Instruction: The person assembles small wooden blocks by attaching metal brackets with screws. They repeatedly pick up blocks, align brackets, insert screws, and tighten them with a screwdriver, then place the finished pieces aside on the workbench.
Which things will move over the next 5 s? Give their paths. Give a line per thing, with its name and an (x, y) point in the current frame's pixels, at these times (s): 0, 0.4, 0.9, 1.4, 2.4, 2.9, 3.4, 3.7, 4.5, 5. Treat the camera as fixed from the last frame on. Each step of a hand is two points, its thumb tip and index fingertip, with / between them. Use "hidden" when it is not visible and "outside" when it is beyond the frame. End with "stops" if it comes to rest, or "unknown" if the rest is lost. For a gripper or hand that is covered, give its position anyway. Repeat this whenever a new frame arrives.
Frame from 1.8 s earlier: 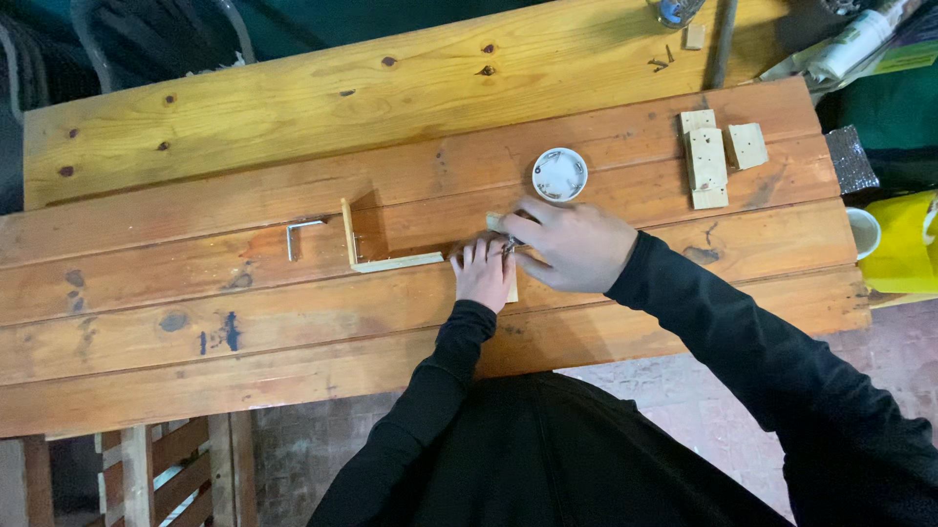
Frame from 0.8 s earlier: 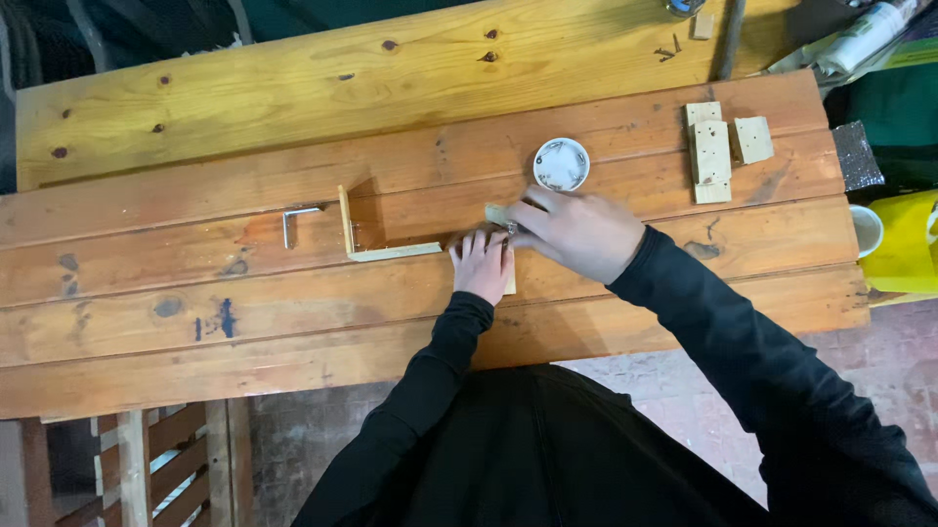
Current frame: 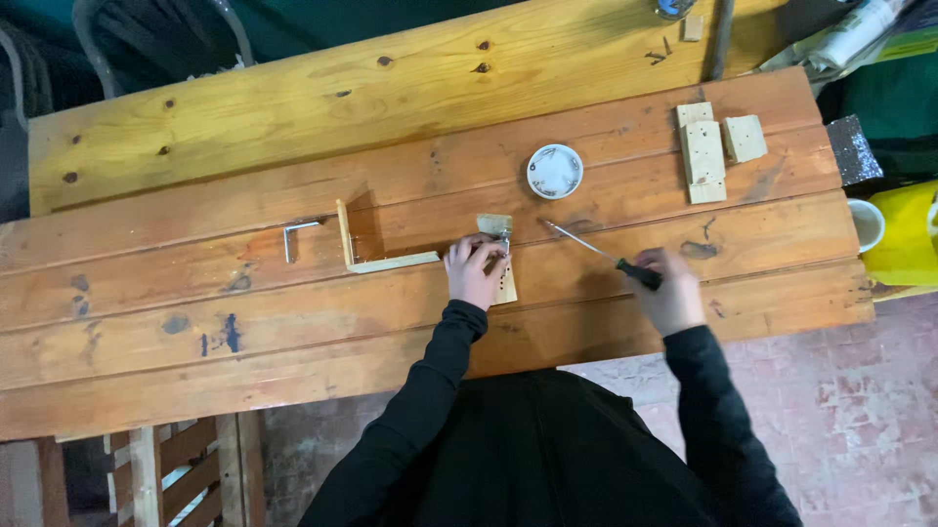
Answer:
screwdriver with black and green handle: (607, 258) (592, 265) (592, 265) (592, 265) (592, 265) (592, 265) (589, 264) (603, 267) (542, 240) (531, 239)
wooden block with many holes: (503, 278) (507, 277) (506, 277) (503, 277) (502, 270) (652, 157) stops
short wooden block: (494, 224) (493, 224) (495, 226) (494, 235) (464, 223) (491, 256) (495, 251) (492, 259) (487, 251) (486, 251)
metal L-bracket: (506, 242) (507, 239) (507, 244) (506, 247) (488, 249) (506, 281) (511, 268) stops
left hand: (509, 257)/(501, 254) (512, 258)/(500, 253) (510, 261)/(490, 255) (514, 262)/(470, 232) (495, 229)/(463, 208) (514, 265)/(490, 233) (509, 257)/(486, 227) (505, 256)/(499, 227) stops
right hand: (626, 278)/(638, 262) (546, 254)/(548, 250) (546, 233)/(544, 229) (603, 309)/(625, 267) (493, 302)/(522, 266) (638, 181)/(676, 172) (608, 311)/(616, 275) (611, 286)/(625, 263) (527, 237)/(543, 224) (518, 237)/(533, 224)

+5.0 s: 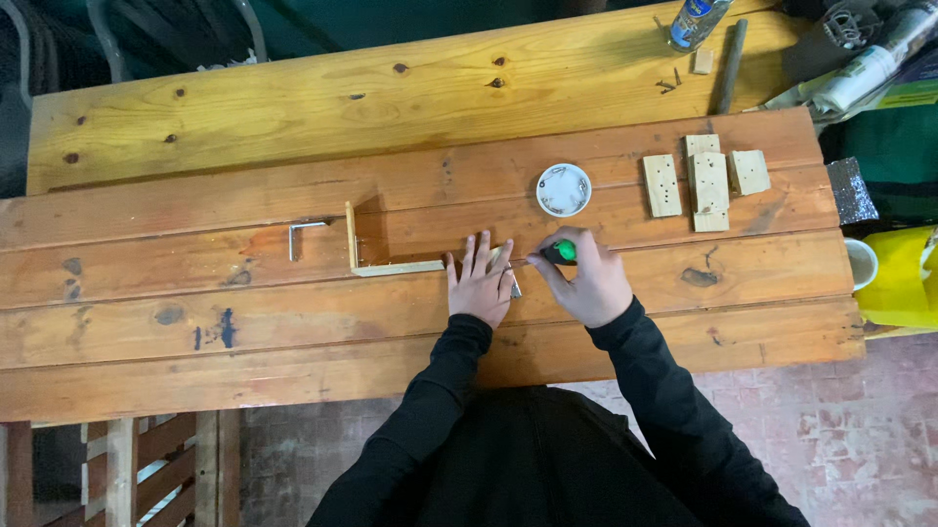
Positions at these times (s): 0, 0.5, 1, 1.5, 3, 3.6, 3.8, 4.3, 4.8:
screwdriver with black and green handle: (542, 256) (528, 249) hidden hidden (643, 244) (652, 272) (639, 269) (541, 244) (544, 242)
short wooden block: (492, 263) (492, 265) hidden hidden hidden (509, 298) (510, 288) (512, 282) (517, 281)
metal L-bracket: (513, 283) (512, 285) (515, 289) (513, 288) (512, 287) (514, 289) (506, 275) (505, 259) (508, 255)
left hand: (509, 272)/(510, 242) (508, 270)/(508, 244) (509, 274)/(505, 264) (510, 274)/(502, 270) (533, 240)/(534, 231) (489, 319)/(517, 284) (510, 311)/(509, 267) (510, 268)/(503, 258) (506, 269)/(499, 258)
right hand: (531, 254)/(548, 242) (508, 240)/(555, 246) (507, 276)/(503, 269) (512, 266)/(491, 259) (644, 244)/(670, 226) (649, 275)/(678, 240) (639, 268)/(667, 242) (538, 247)/(551, 216) (536, 244)/(549, 215)

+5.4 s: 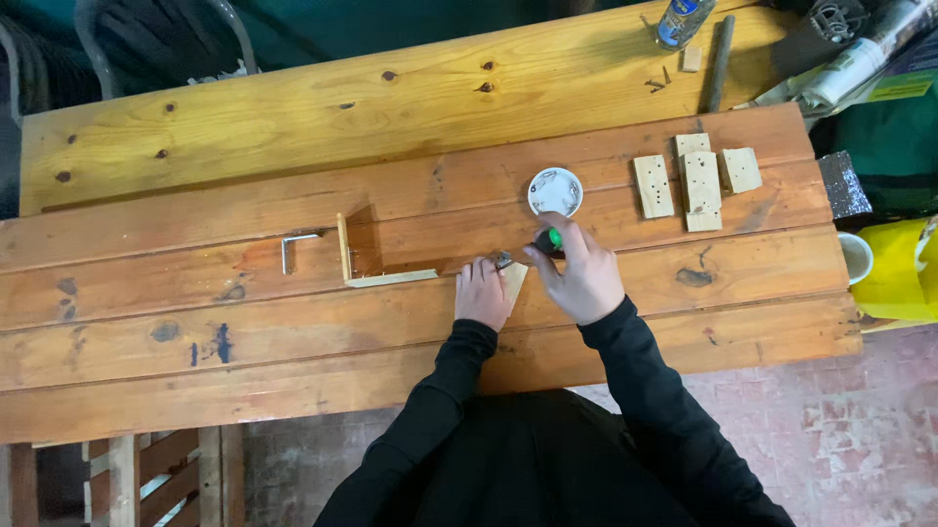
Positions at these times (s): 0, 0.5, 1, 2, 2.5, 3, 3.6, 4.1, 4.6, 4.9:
right hand: (530, 249)/(540, 219) (536, 248)/(549, 217) (535, 247)/(547, 215) (514, 251)/(518, 219) (518, 255)/(525, 228) (503, 222)/(540, 226) (481, 287)/(483, 246) (500, 249)/(510, 261) (516, 274)/(496, 258) (503, 276)/(493, 262)

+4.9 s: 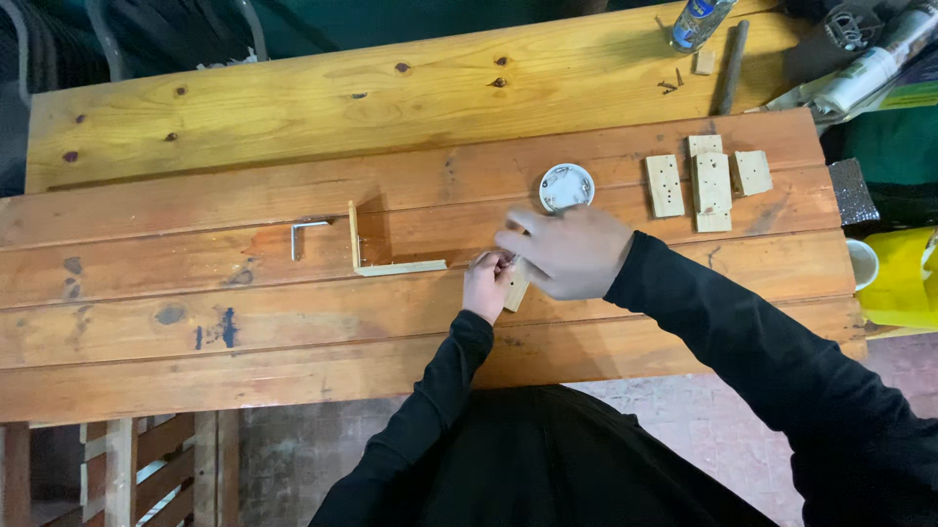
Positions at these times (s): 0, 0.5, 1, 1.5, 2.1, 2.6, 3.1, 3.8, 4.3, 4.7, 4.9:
screwdriver with black and green handle: hidden hidden (601, 256) (607, 271) (616, 269) stops
short wooden block: (514, 287) (516, 286) (518, 283) (525, 278) (529, 275) (508, 278) (508, 278) (508, 278) (508, 278) (524, 262) (543, 255)
metal L-bracket: (511, 258) (512, 257) (514, 255) (521, 256) (525, 253) (514, 253) (362, 223) (287, 230) (303, 221) stops
left hand: (513, 268)/(510, 259) (511, 267)/(510, 261) (510, 265)/(514, 256) (528, 283)/(530, 268) (535, 290)/(531, 256) (498, 295)/(488, 267) (353, 268)/(347, 269) (300, 255)/(285, 265) (433, 292)/(425, 296) (510, 278)/(505, 272) (510, 285)/(506, 271)
right hand: (523, 260)/(513, 245) (533, 258)/(514, 246) (614, 262)/(607, 248) (627, 295)/(638, 280) (554, 267)/(554, 266) (515, 258)/(519, 225) (378, 225)/(386, 218) (319, 216)/(309, 209) (542, 279)/(544, 281) (513, 304)/(541, 279) (532, 291)/(563, 266)

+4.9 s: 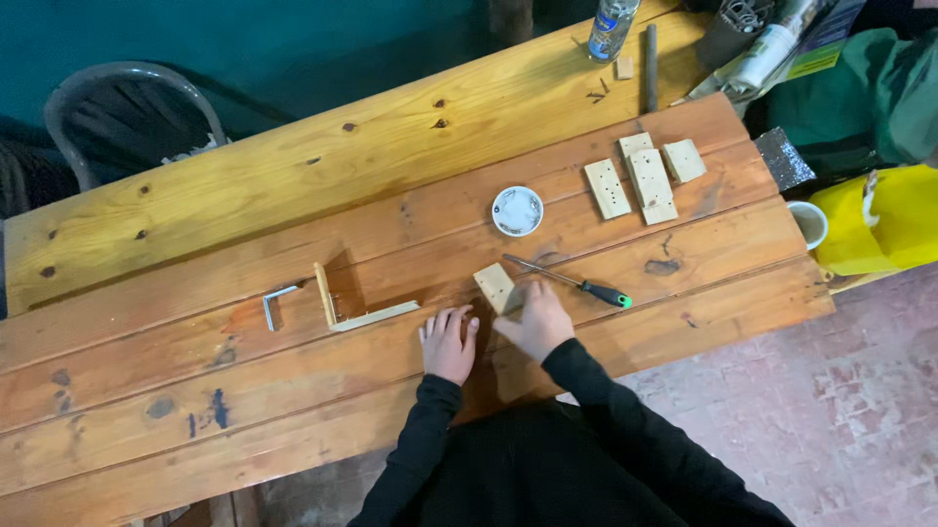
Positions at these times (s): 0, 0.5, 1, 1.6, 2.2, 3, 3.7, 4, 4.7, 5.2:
screwdriver with black and green handle: (570, 281) (570, 281) (570, 281) (570, 281) (570, 281) (558, 276) (487, 289) (485, 293) (457, 300) hidden
short wooden block: (498, 288) (603, 187) (611, 193) stops
L-shaped wooden assembly with bracket: (347, 313) (347, 313) (347, 313) (424, 300) (460, 303) (466, 308) stops
left hand: (475, 321)/(471, 308) (468, 329)/(461, 318) (322, 317)/(291, 324) (404, 292)/(399, 284) (445, 295)/(416, 268) (474, 303)/(472, 295) (473, 304)/(469, 298) (473, 304)/(470, 300) (477, 306)/(467, 298) (474, 307)/(462, 296)
right hand: (496, 324)/(521, 293) (593, 221)/(627, 199) (520, 246)/(531, 220) (467, 330)/(464, 332) (492, 364)/(492, 342) (548, 285)/(558, 266) (477, 293)/(485, 277) (477, 296)/(486, 283) (474, 282)/(479, 292) (463, 313)/(460, 304)

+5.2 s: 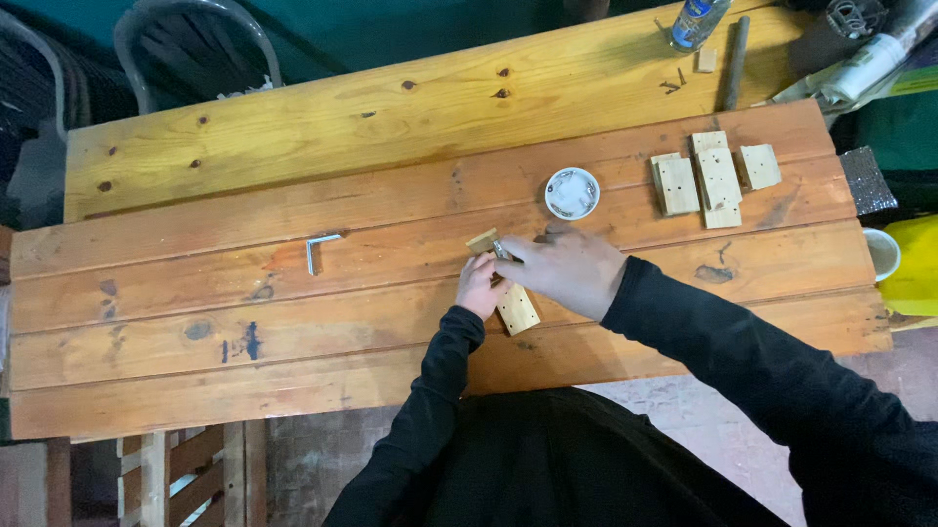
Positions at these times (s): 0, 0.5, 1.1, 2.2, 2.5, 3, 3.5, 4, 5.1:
screwdriver with black and green handle: hidden hidden (518, 266) (601, 272) (592, 278) (592, 278) (589, 279) (610, 240) (538, 242)
right hand: (517, 278)/(517, 268) (510, 283)/(515, 260) (540, 269)/(519, 248) (623, 289)/(636, 276) (568, 274)/(572, 273) (547, 247)/(550, 246) (608, 313)/(621, 280) (627, 263)/(638, 249) (522, 241)/(542, 227)

